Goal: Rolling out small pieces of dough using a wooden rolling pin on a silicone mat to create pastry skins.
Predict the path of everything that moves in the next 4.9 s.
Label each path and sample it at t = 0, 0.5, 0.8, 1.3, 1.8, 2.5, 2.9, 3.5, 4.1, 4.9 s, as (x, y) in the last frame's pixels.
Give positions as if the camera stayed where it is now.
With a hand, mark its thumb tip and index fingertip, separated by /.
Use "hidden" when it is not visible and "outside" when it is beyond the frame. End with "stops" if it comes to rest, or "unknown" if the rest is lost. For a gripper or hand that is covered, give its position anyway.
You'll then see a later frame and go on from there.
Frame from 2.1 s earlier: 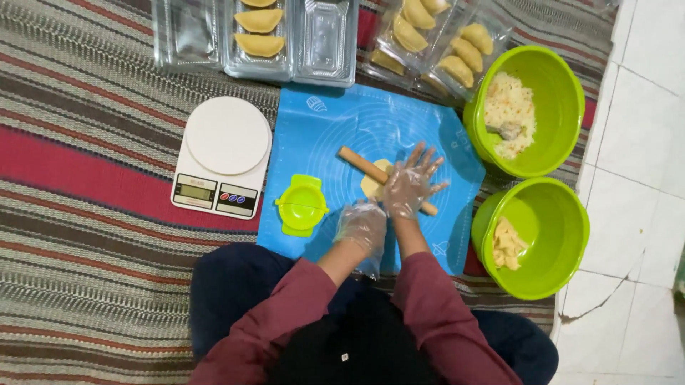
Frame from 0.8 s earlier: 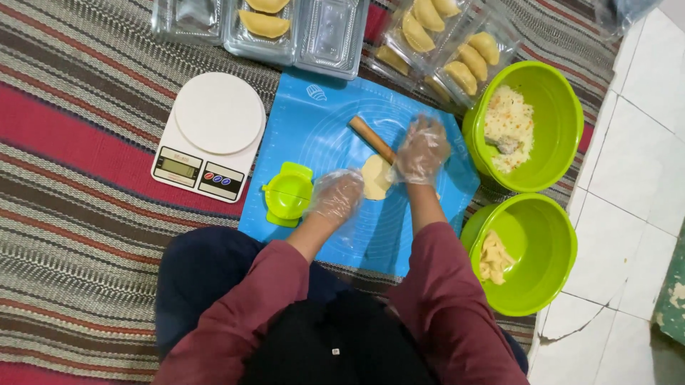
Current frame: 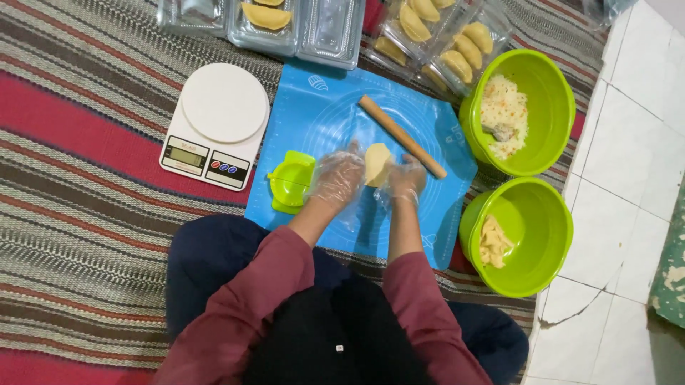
wooden rolling pin: (402, 137) (402, 137) (402, 137) (404, 135) (373, 172) (379, 168) (383, 166) (396, 150) (407, 145) (407, 145)
left hand: (344, 169)/(354, 173) (342, 169)/(350, 172) (341, 158)/(342, 159) (352, 164)/(357, 164) (352, 165)/(353, 142) (356, 168)/(358, 154) (354, 165)/(351, 152) (350, 165)/(345, 150) (349, 169)/(348, 164) (344, 161)/(342, 150)
right hand: (389, 164)/(402, 158) (392, 162)/(390, 165) (395, 157)/(395, 157) (420, 145)/(430, 140) (381, 194)/(386, 182) (405, 166)/(420, 148) (405, 158)/(418, 139) (405, 133)/(425, 112) (379, 174)/(388, 174) (395, 166)/(395, 165)

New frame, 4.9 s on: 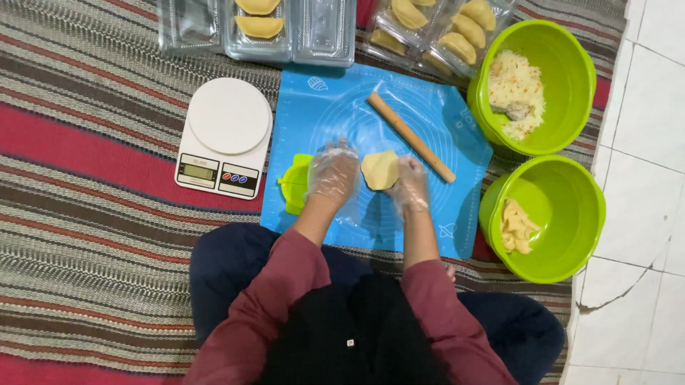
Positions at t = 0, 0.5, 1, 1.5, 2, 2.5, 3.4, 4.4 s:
wooden rolling pin: (412, 138) (412, 138) (413, 137) (376, 166) (385, 166) (387, 157) (398, 145) (410, 133)
left hand: (347, 160)/(345, 149) (346, 160)/(347, 151) (347, 163)/(350, 156) (349, 163)/(348, 133) (350, 158)/(349, 136) (360, 168)/(362, 141) (358, 170)/(357, 155) (344, 166)/(351, 171)
right hand: (403, 160)/(404, 159) (394, 150)/(382, 134) (421, 132)/(427, 126) (387, 187)/(394, 176) (401, 163)/(423, 140) (407, 148)/(426, 126) (409, 123)/(427, 99) (386, 158)/(407, 156)

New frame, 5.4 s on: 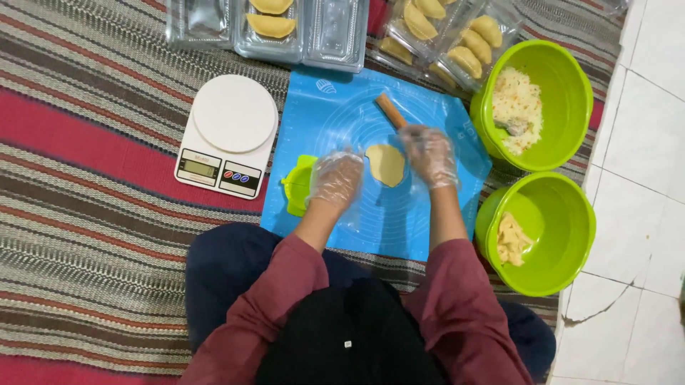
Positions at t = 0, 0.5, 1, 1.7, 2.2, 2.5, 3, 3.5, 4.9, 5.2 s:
wooden rolling pin: (415, 142) (395, 150) (380, 167) (386, 156) (391, 147) (395, 143) (400, 137) (387, 151) (370, 169) (375, 164)
left hand: (349, 165)/(355, 172) (342, 158)/(349, 150) (349, 161)/(353, 143) (358, 167)/(362, 153) (357, 162)/(357, 152) (356, 162)/(357, 153) (352, 155)/(356, 149) (356, 158)/(362, 143) (347, 171)/(358, 152) (356, 175)/(370, 154)
right hand: (397, 135)/(401, 131) (403, 169)/(409, 156) (402, 160)/(424, 146) (400, 140)/(422, 121) (401, 128)/(425, 106) (402, 120)/(426, 98) (434, 114)/(466, 95) (429, 155)/(453, 136) (399, 177)/(424, 151) (405, 168)/(431, 145)

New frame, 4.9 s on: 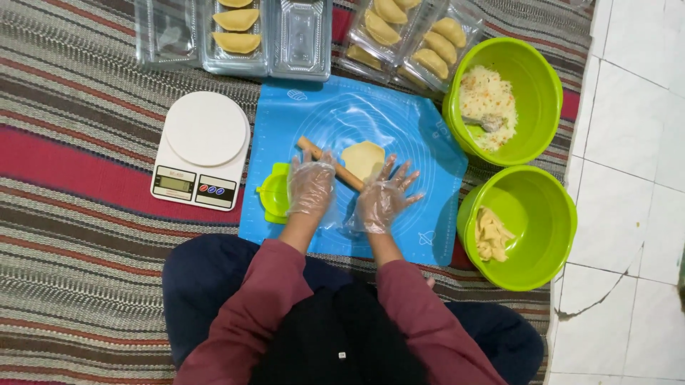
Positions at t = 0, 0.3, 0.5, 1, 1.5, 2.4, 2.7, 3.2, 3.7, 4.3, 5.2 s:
wooden rolling pin: (345, 175) (349, 171) (354, 162) (355, 161) (371, 144) (377, 131) (395, 114) stops
left hand: (322, 179)/(332, 160) (328, 182)/(342, 161) (342, 188)/(360, 169) (341, 186)/(355, 172) (339, 185)/(351, 175) (331, 178)/(337, 157) (329, 176)/(337, 155) (323, 175)/(331, 151) (309, 175)/(319, 145) (349, 187)/(361, 162) (355, 169)/(353, 174)
right hand: (373, 182)/(394, 155) (379, 172)/(401, 149) (389, 155)/(414, 136) (380, 154)/(401, 131) (397, 124)/(424, 100) (376, 146)/(375, 143) (371, 129)/(375, 133) (375, 145)/(380, 151) (390, 146)/(388, 146) (371, 182)/(370, 183) (381, 167)/(375, 170)

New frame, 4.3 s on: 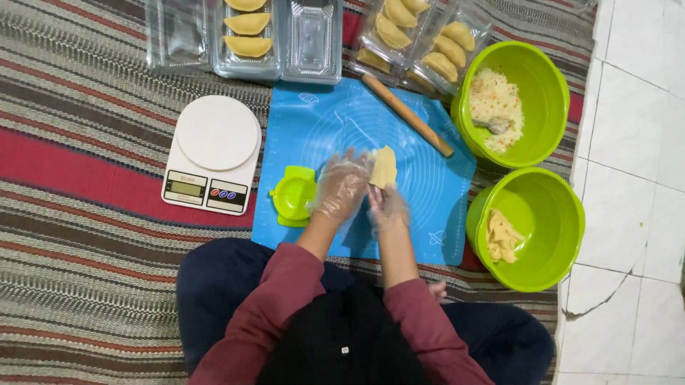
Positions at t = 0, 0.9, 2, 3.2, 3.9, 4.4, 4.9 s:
wooden rolling pin: (408, 115) (408, 115) (408, 115) (377, 178) (387, 160) (388, 146) (388, 143)
left hand: (363, 188)/(375, 162) (371, 169)/(369, 174) (346, 178)/(350, 173) (364, 167)/(357, 140) (378, 128)/(365, 101) (379, 109)/(366, 77) (378, 98)/(364, 63)
right hand: (382, 183)/(380, 184) (395, 168)/(389, 170) (389, 177)/(398, 176) (404, 170)/(420, 152) (418, 141)/(430, 122) (426, 114)/(435, 107) (434, 105)/(436, 105)

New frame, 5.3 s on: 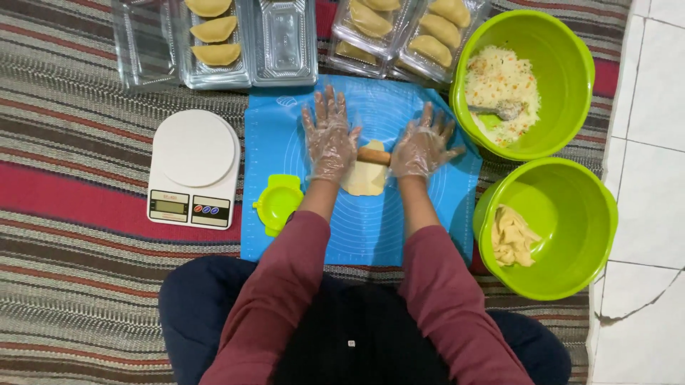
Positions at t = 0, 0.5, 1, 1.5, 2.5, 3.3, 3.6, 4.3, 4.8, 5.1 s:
wooden rolling pin: (376, 157) (371, 179) (366, 194) (364, 197) (376, 148) (377, 152) (370, 166) (367, 188) (367, 201) (368, 212)
left hand: (361, 129)/(340, 93) (355, 175)/(338, 141) (353, 210)/(339, 176) (353, 219)/(338, 184) (341, 201)/(337, 171) (331, 196)/(328, 164) (329, 198)/(325, 162) (330, 202)/(336, 178) (329, 211)/(338, 197) (335, 214)/(338, 204)
right hand: (412, 124)/(429, 104) (398, 166)/(411, 146) (392, 205)/(397, 179) (383, 202)/(395, 179) (394, 112)/(407, 92) (394, 119)/(418, 98) (382, 146)/(409, 127) (374, 198)/(388, 175) (368, 215)/(385, 193) (364, 227)/(383, 203)

